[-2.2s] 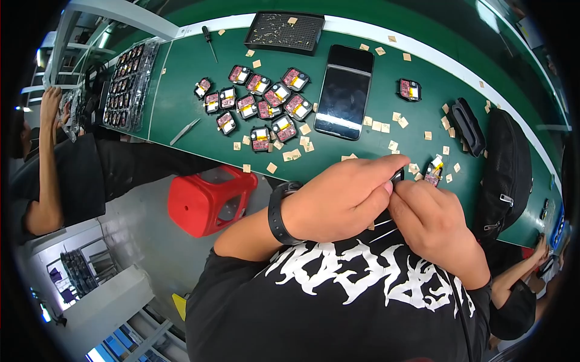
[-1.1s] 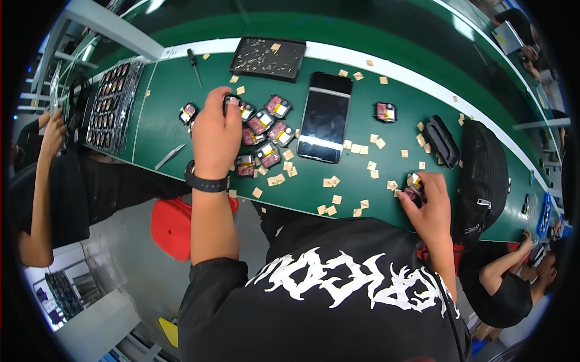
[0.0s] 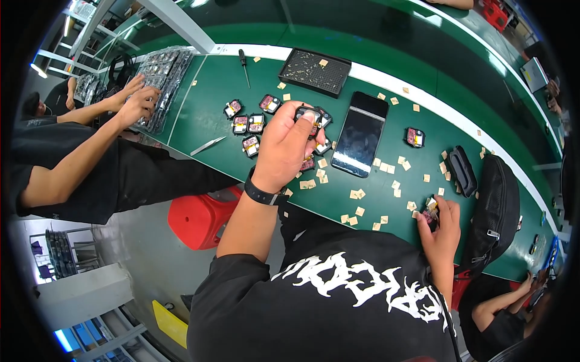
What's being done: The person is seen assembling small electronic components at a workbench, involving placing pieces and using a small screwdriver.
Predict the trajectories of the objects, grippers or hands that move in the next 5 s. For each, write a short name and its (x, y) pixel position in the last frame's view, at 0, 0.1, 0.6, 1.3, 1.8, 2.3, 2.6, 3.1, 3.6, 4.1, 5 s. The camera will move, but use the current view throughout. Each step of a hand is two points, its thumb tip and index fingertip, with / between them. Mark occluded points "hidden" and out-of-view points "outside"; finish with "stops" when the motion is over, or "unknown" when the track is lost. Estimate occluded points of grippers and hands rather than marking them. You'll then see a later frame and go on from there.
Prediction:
black module with red circuit board: (310, 119) (308, 119) (316, 129) (322, 149) (335, 175) (351, 190) (302, 143) hidden hidden hidden hidden
black module with red circuit board: (431, 214) (431, 214) (431, 214) (431, 212) (431, 213) (431, 213) (430, 211) (434, 211) (411, 199) (408, 195) (423, 208)
thin metal tweezers: hidden hidden hidden hidden hidden hidden hidden hidden hidden (425, 234) (424, 219)
left hand: (309, 114)/(317, 115) (309, 115)/(315, 113) (314, 131)/(319, 120) (327, 153)/(327, 137) (337, 177)/(338, 160) (346, 185)/(356, 175) (296, 140)/(299, 119) (309, 124)/(308, 102) (411, 209)/(421, 180) (405, 204)/(413, 180) (407, 215)/(422, 188)
right hand: (421, 218)/(437, 198) (421, 218)/(437, 198) (421, 217)/(438, 198) (422, 216)/(437, 196) (420, 215)/(437, 197) (422, 216)/(439, 197) (419, 220)/(439, 197) (421, 227)/(436, 202) (436, 226)/(433, 215) (433, 215)/(423, 218) (419, 225)/(416, 229)

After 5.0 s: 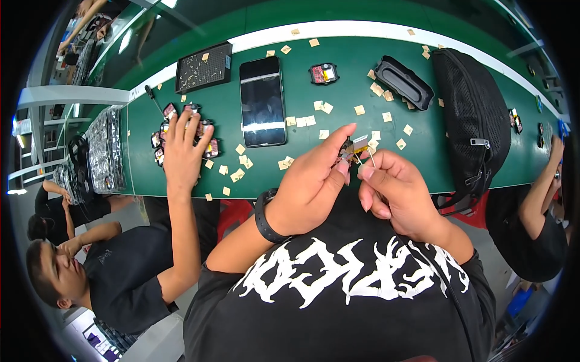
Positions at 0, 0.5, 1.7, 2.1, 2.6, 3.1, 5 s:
black module with red circuit board: (352, 151) (360, 157) (358, 159) (335, 159) (197, 144) stops
black module with red circuit board: (324, 74) (324, 74) (324, 74) (324, 74) (328, 77) (326, 137) (327, 77)
left hand: (342, 164)/(349, 126) (350, 170)/(361, 131) (347, 181)/(364, 130) (320, 183)/(335, 122) (202, 144)/(190, 129) (325, 150)/(323, 109) (414, 135)/(417, 87)
right hand: (366, 170)/(366, 176) (397, 168)/(399, 143) (361, 158)/(370, 143) (369, 151)/(366, 135) (326, 92)/(331, 68) (329, 162)/(323, 119) (448, 139)/(437, 175)

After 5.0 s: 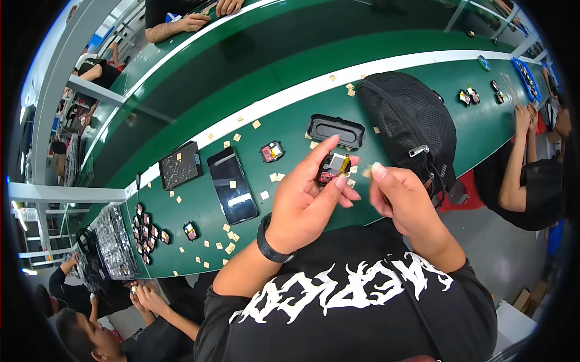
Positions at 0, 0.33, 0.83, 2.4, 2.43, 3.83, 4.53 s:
black module with red circuit board: (333, 168) (325, 173) (340, 177) (341, 200) (341, 201) (195, 228) (196, 223)
black module with red circuit board: hidden hidden hidden hidden hidden (462, 91) (371, 198)
thin metal tweezers: hidden (371, 206) (363, 184) (384, 171) (383, 172) hidden hidden
left hand: (341, 180)/(335, 138) (329, 182)/(329, 144) (337, 189)/(343, 150) (332, 214)/(350, 174) (332, 215)/(349, 174) (190, 231)/(186, 220) (347, 180)/(376, 176)
right hand: (374, 170)/(378, 201) (358, 185)/(353, 189) (356, 191)/(358, 192) (350, 195)/(362, 188) (349, 195)/(362, 187) (454, 93)/(463, 87) (386, 209)/(387, 195)

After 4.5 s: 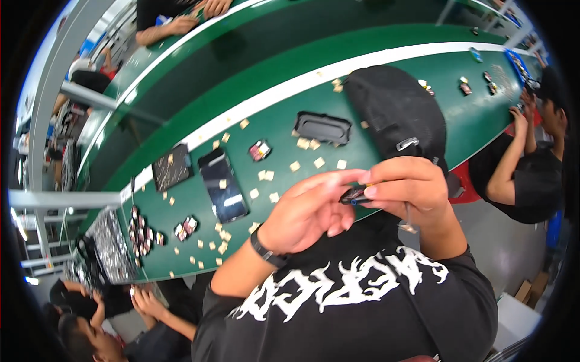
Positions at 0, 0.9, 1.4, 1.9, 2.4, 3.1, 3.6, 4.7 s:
black module with red circuit board: (355, 194) (302, 185) (305, 183) (307, 188) (302, 190) (315, 197) (301, 205) (293, 222)
thin metal tweezers: hidden (348, 212) (338, 193) hidden hidden hidden (373, 218) (348, 234)
left hand: (331, 177)/(362, 172) (306, 194)/(295, 180) (306, 190)/(302, 177) (309, 191)/(310, 172) (306, 195)/(307, 176) (315, 210)/(320, 182) (299, 218)/(304, 183) (288, 234)/(296, 200)
right hand: (372, 204)/(370, 191) (330, 196)/(329, 194) (336, 192)/(340, 190) (331, 190)/(327, 162) (330, 196)/(327, 188) (325, 193)/(339, 179) (351, 236)/(375, 217) (351, 232)/(337, 222)

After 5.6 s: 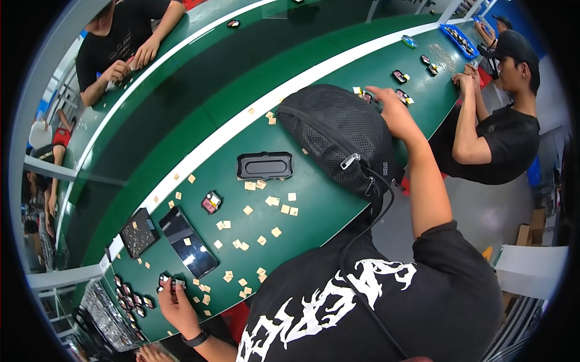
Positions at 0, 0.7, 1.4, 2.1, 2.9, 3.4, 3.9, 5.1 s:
black module with red circuit board: (369, 97) (301, 205) (230, 250) (246, 243) (251, 255) (253, 252) (258, 256) (263, 261)
thin metal tweezers: hidden hidden (293, 238) (301, 239) hidden hidden hidden (306, 289)
left hand: (177, 287)/(168, 280) (265, 256)/(268, 208) (263, 241)/(250, 214) (271, 244)/(264, 218) (271, 254)/(271, 224) (267, 251)/(272, 222) (276, 255)/(271, 221) (272, 264)/(274, 231)
right hand: (365, 113)/(370, 89) (304, 225)/(306, 186) (287, 242)/(296, 234) (293, 245)/(301, 234) (288, 246)/(273, 219) (287, 242)/(287, 235) (286, 248)/(282, 240) (304, 265)/(290, 260)

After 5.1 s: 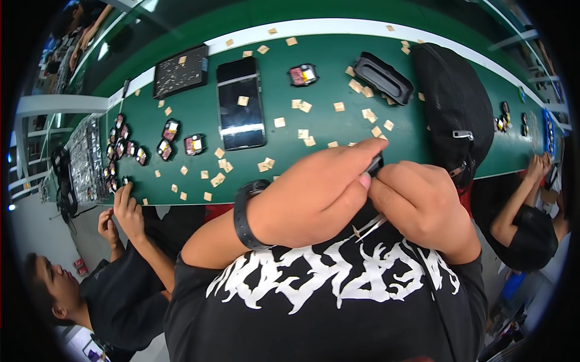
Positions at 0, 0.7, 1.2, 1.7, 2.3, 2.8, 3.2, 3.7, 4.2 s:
black module with red circuit board: (374, 166) (190, 154) (157, 181) stops
black module with red circuit board: hidden (515, 125) (507, 135) (369, 150) (337, 137) (343, 142) (347, 141) (341, 146) (341, 144)
thin metal tweezers: (370, 227) hidden hidden hidden (377, 170) (378, 174) (381, 169) (403, 149) (388, 147)
left hand: (361, 177)/(381, 143) (181, 162)/(179, 152) (154, 163)/(140, 156) (360, 165)/(363, 129) (329, 148)/(335, 113) (326, 153)/(340, 119) (333, 152)/(345, 117) (337, 155)/(347, 123) (334, 153)/(342, 125)
right hand: (383, 200)/(377, 185) (499, 133)/(508, 133) (490, 135)/(501, 138) (379, 179)/(396, 138) (371, 168)/(367, 169) (363, 165)/(373, 164) (368, 164)/(384, 164) (390, 152)/(401, 143) (361, 155)/(363, 145)

